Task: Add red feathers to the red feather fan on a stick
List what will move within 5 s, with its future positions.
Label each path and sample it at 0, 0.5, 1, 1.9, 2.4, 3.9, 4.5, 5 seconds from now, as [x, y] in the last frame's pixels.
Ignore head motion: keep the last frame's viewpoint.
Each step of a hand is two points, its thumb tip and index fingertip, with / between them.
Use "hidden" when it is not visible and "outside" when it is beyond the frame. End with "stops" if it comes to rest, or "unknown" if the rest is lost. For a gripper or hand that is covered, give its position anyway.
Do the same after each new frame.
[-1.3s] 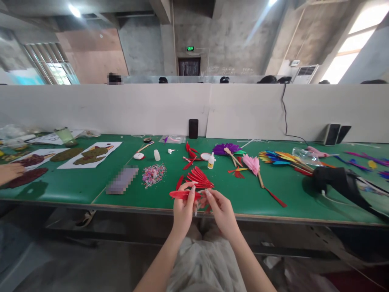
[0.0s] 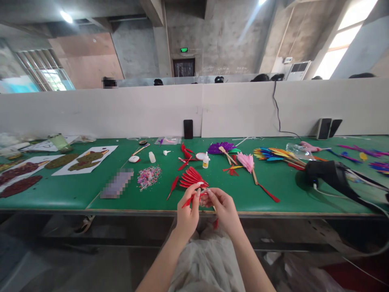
single red feather: [191, 200] [188, 198] [187, 198] [187, 197] [185, 197] [197, 187] [170, 155] [174, 153]
left hand: [198, 194]/[201, 185] [196, 192]/[198, 185] [196, 191]/[197, 184] [197, 191]/[198, 183] [197, 190]/[199, 183] [203, 191]/[207, 189] [171, 162]/[170, 171] [179, 163]/[173, 166]
right hand: [207, 190]/[204, 194] [205, 192]/[203, 195] [208, 190]/[203, 195] [209, 190]/[204, 196] [205, 193]/[204, 196] [211, 194]/[215, 205] [229, 175]/[229, 174] [207, 171]/[209, 176]

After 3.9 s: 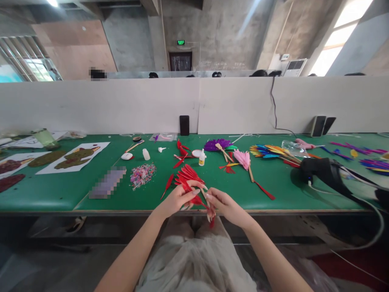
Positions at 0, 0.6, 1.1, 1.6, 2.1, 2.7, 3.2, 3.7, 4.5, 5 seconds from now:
single red feather: [189, 191] [163, 154] [168, 151] [167, 143] [167, 143] [167, 143] [167, 143] [167, 143] hidden hidden
bunch of red feathers: [183, 151] [183, 151] [183, 151] [183, 152] [179, 136] [179, 147] [183, 147] [183, 147] [168, 142] [158, 139]
left hand: [198, 191]/[203, 189] [165, 160]/[165, 169] [174, 161]/[167, 164] [178, 154]/[186, 153] [178, 135]/[179, 139] [184, 148]/[184, 152] [185, 150]/[180, 145] [185, 153]/[179, 143] [175, 144]/[178, 153] [164, 143]/[168, 155]
right hand: [207, 194]/[210, 205] [225, 173]/[225, 172] [203, 169]/[205, 174] [205, 168]/[204, 169] [204, 159]/[203, 161] [184, 157]/[183, 165] [188, 156]/[187, 163] [191, 153]/[191, 161] [179, 141]/[181, 147] [185, 143]/[185, 148]

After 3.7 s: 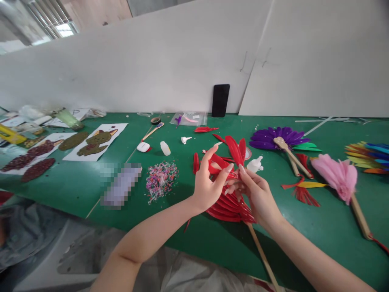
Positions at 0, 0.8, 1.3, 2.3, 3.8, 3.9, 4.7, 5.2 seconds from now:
bunch of red feathers: [227, 159] [198, 147] [180, 148] [208, 149] [213, 145] [210, 146] stops
left hand: [229, 169]/[217, 146] [209, 148]/[214, 161] [191, 147]/[196, 169] [220, 156]/[211, 137] [210, 146]/[210, 150] [214, 149]/[210, 160] [213, 150]/[206, 163] [211, 148]/[204, 161]
right hand: [240, 168]/[235, 178] [218, 144]/[219, 151] [226, 142]/[225, 150] [211, 170]/[212, 175] [216, 163]/[213, 161] [214, 165]/[212, 164] [213, 171]/[212, 168] [210, 167]/[213, 171]

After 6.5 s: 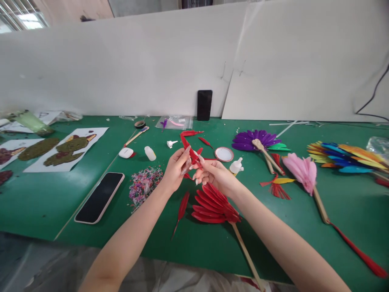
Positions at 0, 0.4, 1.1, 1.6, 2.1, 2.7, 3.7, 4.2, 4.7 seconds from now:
bunch of red feathers: [190, 150] [189, 150] [189, 152] [186, 154] [190, 152] [179, 151] [188, 151] stops
left hand: [191, 149]/[188, 159] [193, 150]/[197, 156] [198, 155]/[200, 155] [195, 155]/[197, 154] [198, 154]/[202, 154] [187, 147]/[191, 147] [197, 154]/[200, 153] stops
right hand: [201, 160]/[193, 169] [196, 163]/[198, 173] [197, 166]/[206, 178] [200, 160]/[206, 174] [198, 168]/[208, 180] [208, 154]/[212, 168] [195, 166]/[201, 178] [199, 163]/[200, 171] [197, 171]/[203, 179]

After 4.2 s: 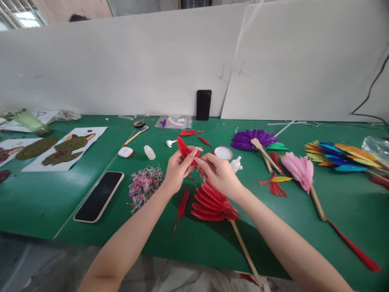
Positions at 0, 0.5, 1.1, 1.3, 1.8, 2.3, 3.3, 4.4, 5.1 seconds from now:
bunch of red feathers: [186, 150] [189, 151] [184, 150] [166, 147] [146, 136] [178, 167] [174, 164] stops
single red feather: hidden hidden hidden hidden hidden [196, 159] [211, 145] [212, 160] [215, 158]
left hand: [196, 152]/[197, 151] [198, 154]/[200, 152] [194, 150]/[196, 148] [180, 142]/[182, 140] [164, 137]/[161, 133] [183, 154]/[175, 146] [199, 160]/[201, 161] [194, 154]/[196, 163] [195, 153]/[198, 161]
right hand: [198, 161]/[200, 170] [196, 169]/[202, 177] [206, 154]/[209, 161] [196, 165]/[196, 165] [159, 176]/[163, 178] [201, 161]/[201, 163] [205, 146]/[212, 161] [204, 154]/[206, 164] [207, 149]/[213, 166]

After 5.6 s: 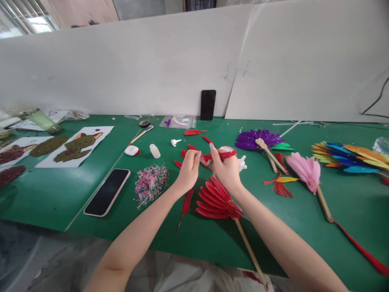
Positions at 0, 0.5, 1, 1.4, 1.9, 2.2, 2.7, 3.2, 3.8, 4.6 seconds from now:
left hand: [201, 153]/[202, 161] [204, 154]/[203, 160] [203, 154]/[203, 159] [198, 153]/[201, 161] [201, 153]/[203, 160] [199, 153]/[200, 158] [194, 152]/[198, 150] [198, 152]/[200, 147] [192, 152]/[197, 145] [195, 147]/[200, 153]

